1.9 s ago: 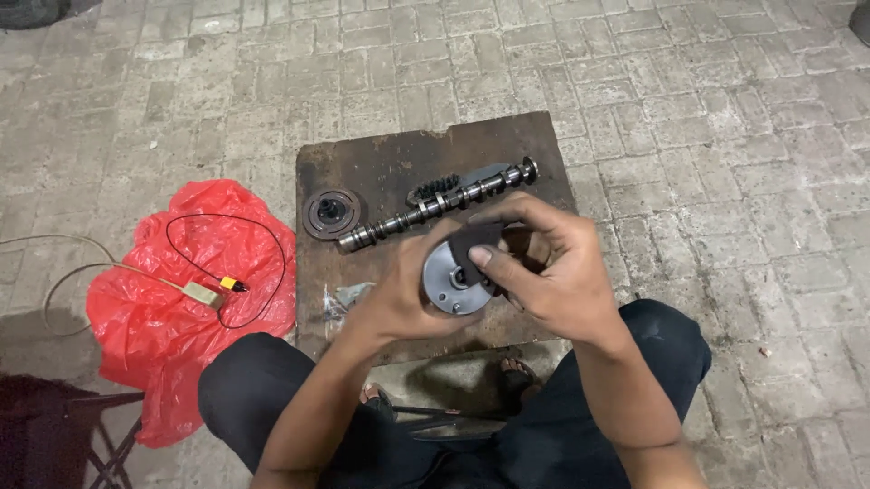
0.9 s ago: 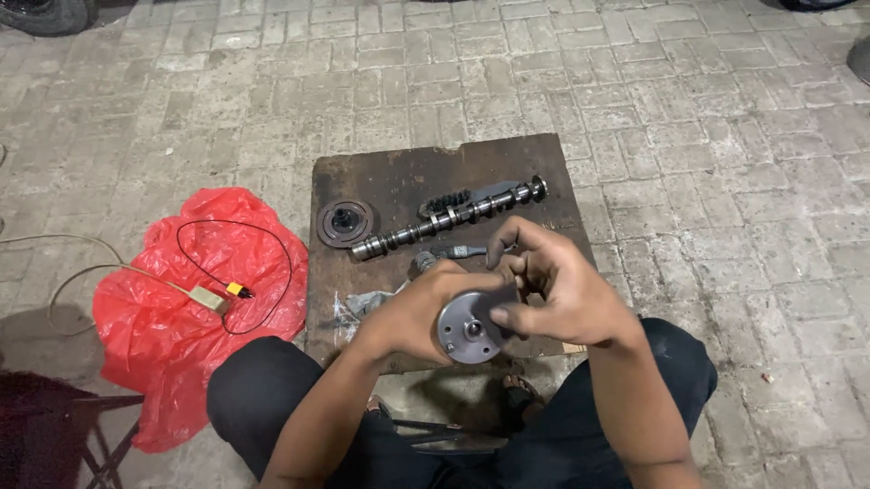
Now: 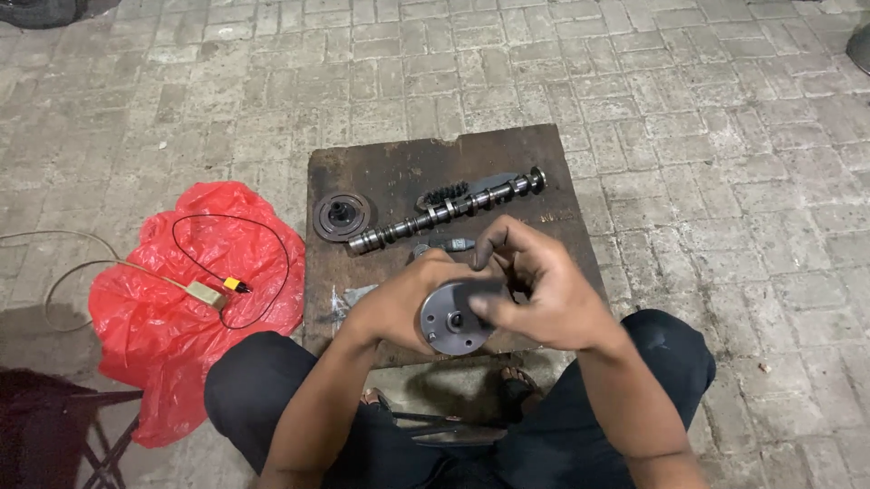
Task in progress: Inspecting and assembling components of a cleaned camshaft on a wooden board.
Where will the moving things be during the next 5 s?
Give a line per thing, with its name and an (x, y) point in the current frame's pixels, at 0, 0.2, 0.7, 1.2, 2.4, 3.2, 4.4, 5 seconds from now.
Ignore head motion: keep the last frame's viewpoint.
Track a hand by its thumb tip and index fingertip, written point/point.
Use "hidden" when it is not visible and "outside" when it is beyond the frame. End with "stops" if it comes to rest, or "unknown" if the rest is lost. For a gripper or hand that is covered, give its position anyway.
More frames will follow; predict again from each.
camshaft with round silver flange: (455, 319) (452, 313) (446, 309) (453, 315) (467, 335) (472, 344) (457, 280) (492, 300)
dark sandpaper piece: (478, 300) (477, 294) (481, 319) (457, 285) (479, 307) (498, 309) (494, 272) (511, 309)
left hand: (462, 359)/(482, 312) (462, 349)/(472, 308) (463, 350)/(476, 308) (466, 353)/(482, 303) (466, 367)/(470, 328) (460, 373)/(464, 338) (468, 295)/(468, 265) (508, 343)/(500, 281)
right hand: (478, 301)/(476, 260) (477, 291)/(475, 261) (469, 320)/(482, 263) (466, 282)/(485, 264) (464, 316)/(496, 293) (479, 328)/(515, 300) (489, 277)/(491, 267) (501, 322)/(501, 266)

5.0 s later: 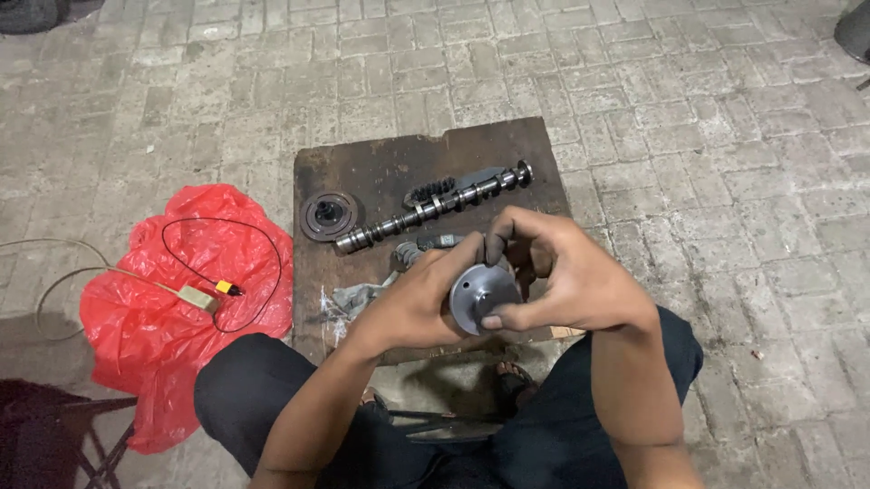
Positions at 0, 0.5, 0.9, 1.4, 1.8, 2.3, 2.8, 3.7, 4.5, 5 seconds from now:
camshaft with round silver flange: (484, 299) (468, 308) (461, 303) (458, 271) (436, 256) (421, 252) (431, 261) (434, 251) stops
dark sandpaper piece: (503, 307) (491, 310) (487, 306) (458, 297) (450, 280) (469, 261) (476, 256) (495, 238) (463, 263) (454, 266)
left hand: (500, 342)/(491, 280) (494, 340)/(482, 284) (504, 337)/(489, 277) (476, 327)/(475, 252) (487, 274)/(440, 234) (459, 238)/(416, 232) (461, 250)/(434, 236) (456, 237)/(428, 224) (460, 252)/(460, 232) (454, 259)/(465, 225)
right hand: (493, 321)/(493, 264) (490, 316)/(494, 266) (481, 315)/(492, 266) (453, 320)/(477, 277) (439, 292)/(460, 260) (458, 268)/(461, 226) (463, 266)/(462, 233) (481, 230)/(484, 232) (451, 281)/(444, 267) (439, 276)/(445, 266)

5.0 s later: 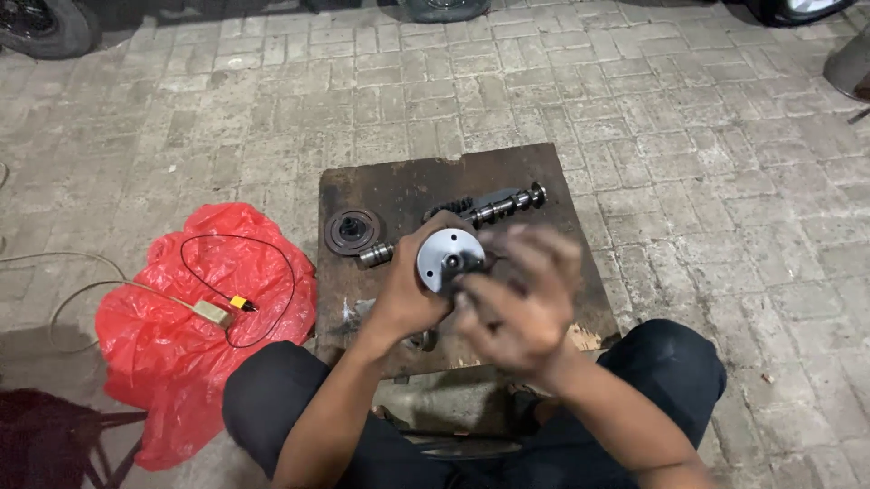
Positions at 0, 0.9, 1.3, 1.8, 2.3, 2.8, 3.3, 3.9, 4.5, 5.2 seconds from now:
camshaft with round silver flange: (451, 262) (445, 299) (451, 317) (450, 315) (465, 294) (460, 282) (466, 279) (435, 267) (469, 271) (468, 263)
dark sandpaper piece: (470, 280) (468, 287) (480, 294) (469, 330) (469, 315) (462, 298) (448, 287) (449, 300) (454, 279) (450, 270)
left hand: (468, 274)/(480, 243) (481, 316)/(482, 294) (465, 341)/(472, 311) (467, 336)/(474, 308) (487, 331)/(490, 285) (499, 325)/(485, 275) (501, 311)/(498, 254) (475, 290)/(450, 244) (506, 289)/(482, 256) (481, 268)/(475, 241)
right hand: (457, 289)/(461, 280) (474, 309)/(463, 296) (479, 315)/(466, 306) (473, 345)/(464, 328) (444, 343)/(448, 324) (441, 348)/(436, 307) (429, 337)/(428, 283) (434, 371)/(434, 300) (424, 346)/(432, 271) (422, 342)/(436, 263)

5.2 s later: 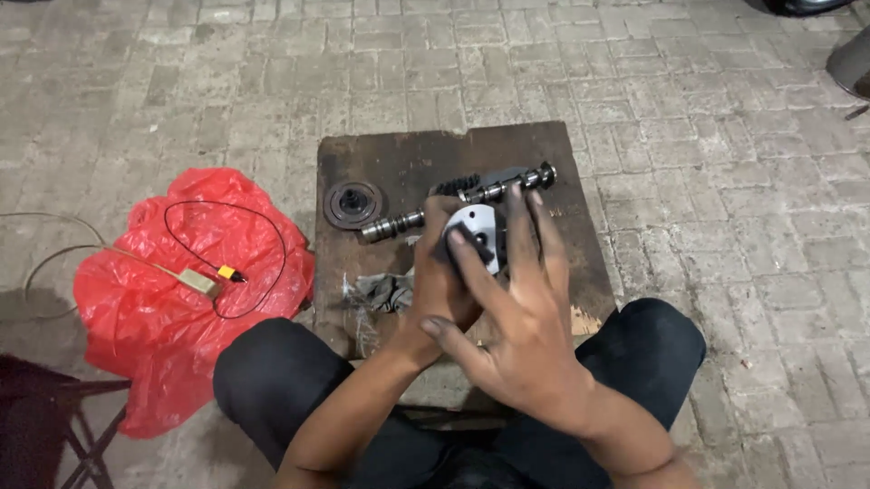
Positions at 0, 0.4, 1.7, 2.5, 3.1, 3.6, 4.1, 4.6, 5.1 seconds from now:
camshaft with round silver flange: (478, 239) (461, 223) (452, 229) (466, 246) (473, 257) (458, 217) stops
dark sandpaper piece: (462, 244) (465, 256) (476, 247) (498, 251) (500, 264) (467, 236) (474, 239) (552, 212) (503, 239)
left hand: (493, 245)/(486, 217) (489, 238)/(472, 209) (483, 247)/(460, 211) (492, 262)/(479, 232) (486, 276)/(484, 244) (470, 247)/(473, 205) (479, 246)/(473, 206) (481, 243)/(475, 211) (486, 240)/(468, 207)
right hand: (429, 316)/(449, 236) (432, 327)/(456, 243) (465, 262)/(468, 228) (497, 252)/(514, 245) (522, 285)/(516, 252) (482, 243)/(505, 221) (501, 250)/(512, 229) (552, 219)/(548, 206) (504, 244)/(500, 228)

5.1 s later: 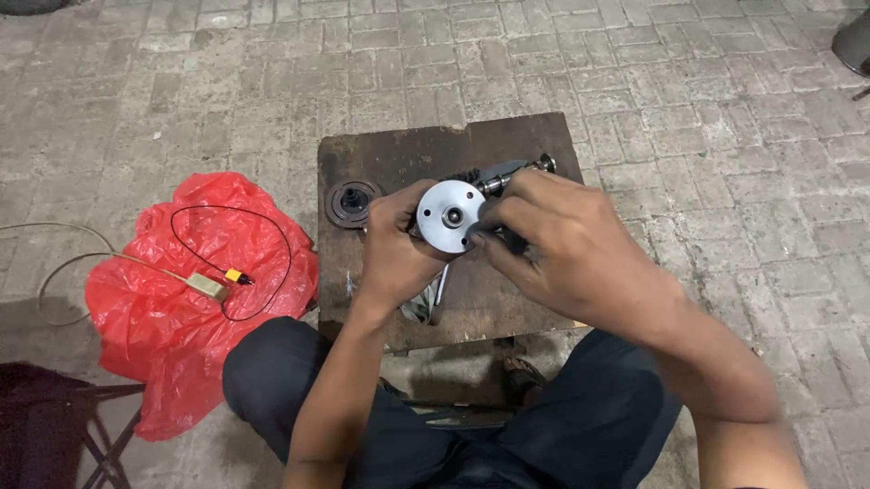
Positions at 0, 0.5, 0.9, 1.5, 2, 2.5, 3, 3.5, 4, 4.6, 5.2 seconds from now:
dark sandpaper piece: (495, 234) (490, 223) (481, 228) (494, 234) (497, 233) (521, 216) (533, 215) (478, 226) (472, 234) (464, 236) (461, 235)
left hand: (480, 235)/(461, 202) (475, 235)/(462, 203) (470, 241)/(458, 206) (471, 242)/(469, 199) (469, 226)/(459, 207) (483, 233)/(471, 220) (460, 217)/(452, 210) (477, 239)/(466, 206) (473, 240)/(469, 204) (461, 237)/(458, 209) (461, 235)/(460, 205)
right hand: (496, 238)/(491, 223) (492, 236)/(496, 222) (477, 242)/(478, 224) (496, 250)/(483, 233) (475, 243)/(474, 236) (488, 234)/(492, 203) (555, 196)/(483, 190) (471, 240)/(486, 229) (498, 240)/(498, 236) (475, 248)/(481, 234) (478, 250)/(474, 233)

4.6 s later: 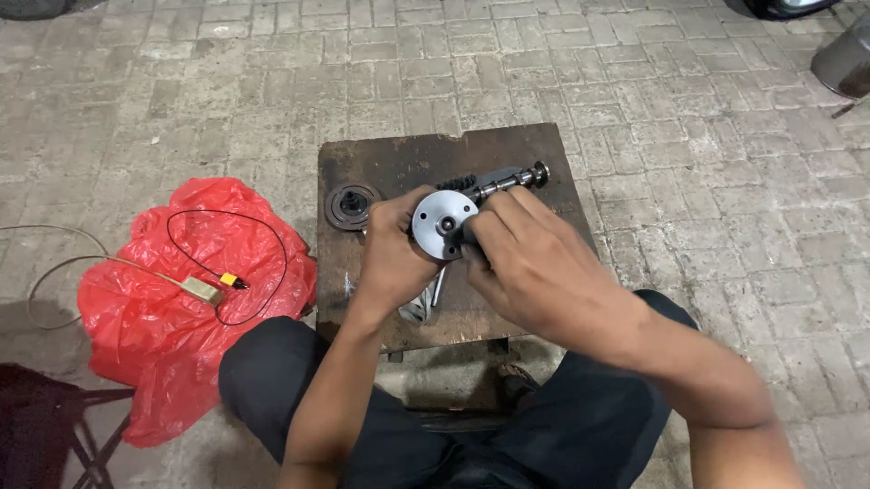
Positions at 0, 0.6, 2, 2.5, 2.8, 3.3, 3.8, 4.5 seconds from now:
camshaft with round silver flange: (446, 224) (444, 220) (437, 225) (444, 232) (443, 245) (444, 249) (451, 255) (457, 260)
dark sandpaper piece: (462, 238) (460, 237) (454, 242) (473, 250) stops
left hand: (459, 240)/(456, 213) (459, 238)/(458, 209) (458, 244)/(451, 217) (458, 253)/(459, 220) (475, 254)/(461, 240) (468, 254)/(461, 242) (468, 261)/(467, 252) (477, 265)/(464, 266)
right hand: (473, 250)/(479, 236) (476, 251)/(473, 234) (467, 254)/(469, 240) (457, 251)/(482, 244) (468, 255)/(478, 260) (480, 254)/(478, 254) (475, 264)/(479, 242) (468, 260)/(484, 244)

